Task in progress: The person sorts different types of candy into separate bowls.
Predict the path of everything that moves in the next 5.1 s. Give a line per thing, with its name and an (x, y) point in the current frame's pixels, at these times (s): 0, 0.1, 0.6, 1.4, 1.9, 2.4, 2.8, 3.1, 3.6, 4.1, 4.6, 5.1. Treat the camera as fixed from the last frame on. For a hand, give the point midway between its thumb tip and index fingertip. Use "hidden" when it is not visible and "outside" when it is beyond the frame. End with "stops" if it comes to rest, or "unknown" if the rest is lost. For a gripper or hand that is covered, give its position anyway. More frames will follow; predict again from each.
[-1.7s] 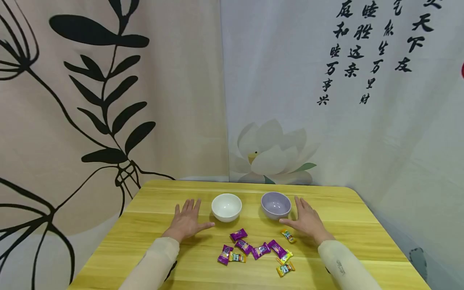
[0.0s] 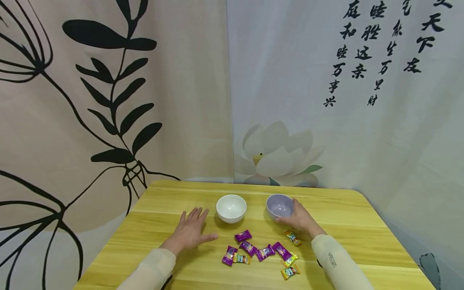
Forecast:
purple wrapped candy: (230, 255) (230, 255) (230, 255) (230, 255) (232, 250) (229, 247) (231, 241) (242, 230) (267, 209) (276, 202) (281, 215) (281, 215)

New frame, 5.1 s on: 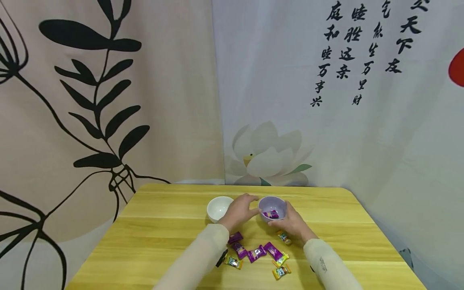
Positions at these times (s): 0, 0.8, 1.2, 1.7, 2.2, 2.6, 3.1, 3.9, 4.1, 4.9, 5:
purple wrapped candy: (236, 238) (236, 238) (236, 238) (235, 237) (235, 238) (234, 238) (235, 235) (249, 225) (253, 217) (263, 199) (264, 199)
left hand: (256, 204) (235, 230) (227, 239) (228, 238) (227, 240) (226, 241) (228, 239) (243, 227) (246, 220) (257, 202) (259, 202)

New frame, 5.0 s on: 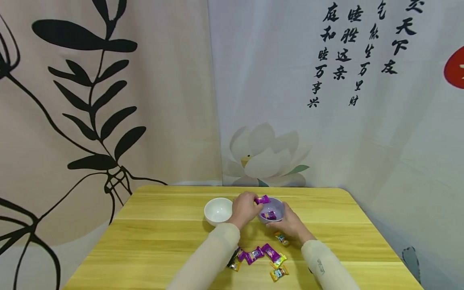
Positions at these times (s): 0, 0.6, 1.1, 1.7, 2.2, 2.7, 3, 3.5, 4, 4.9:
purple wrapped candy: (262, 200) (272, 216) stops
left hand: (256, 203) (260, 201) (254, 201) (249, 209) (242, 229) (231, 245) (232, 248) (233, 251) (232, 251) (232, 247)

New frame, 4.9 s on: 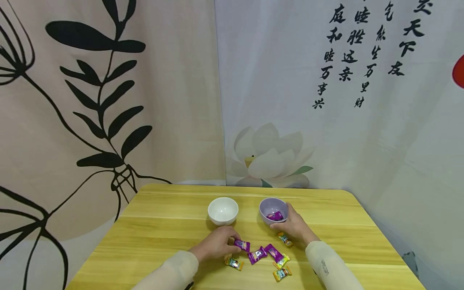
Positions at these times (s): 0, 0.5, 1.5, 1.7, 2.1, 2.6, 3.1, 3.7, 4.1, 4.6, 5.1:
purple wrapped candy: (242, 245) (245, 240) (261, 217) (265, 211) (268, 202) (270, 200) (264, 212) stops
left hand: (236, 246) (240, 241) (255, 218) (259, 212) (263, 204) (266, 200) (260, 200) (253, 210) (252, 227) (253, 247) (253, 257)

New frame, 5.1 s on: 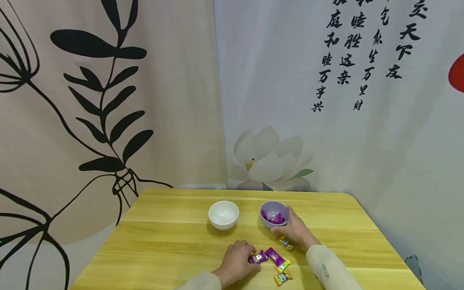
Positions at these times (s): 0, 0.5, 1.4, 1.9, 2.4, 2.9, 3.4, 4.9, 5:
purple wrapped candy: (258, 258) (258, 257) (253, 249) (256, 231) (264, 211) (268, 199) (269, 215) hidden hidden
left hand: (254, 261) (252, 260) (247, 251) (251, 233) (258, 213) (263, 201) (264, 199) (266, 248) (267, 250)

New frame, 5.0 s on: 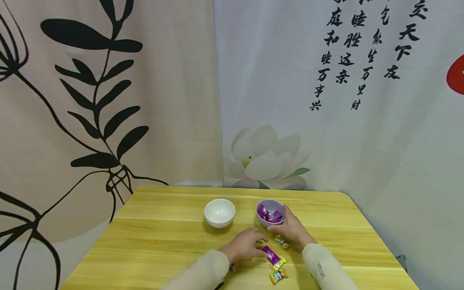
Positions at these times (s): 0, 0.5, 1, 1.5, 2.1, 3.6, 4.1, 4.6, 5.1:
purple wrapped candy: (271, 255) (270, 255) (266, 253) (260, 242) (259, 226) hidden hidden hidden hidden
left hand: (263, 249) (265, 255) (259, 254) (254, 243) (254, 228) (259, 198) (238, 194) (213, 204) (212, 211)

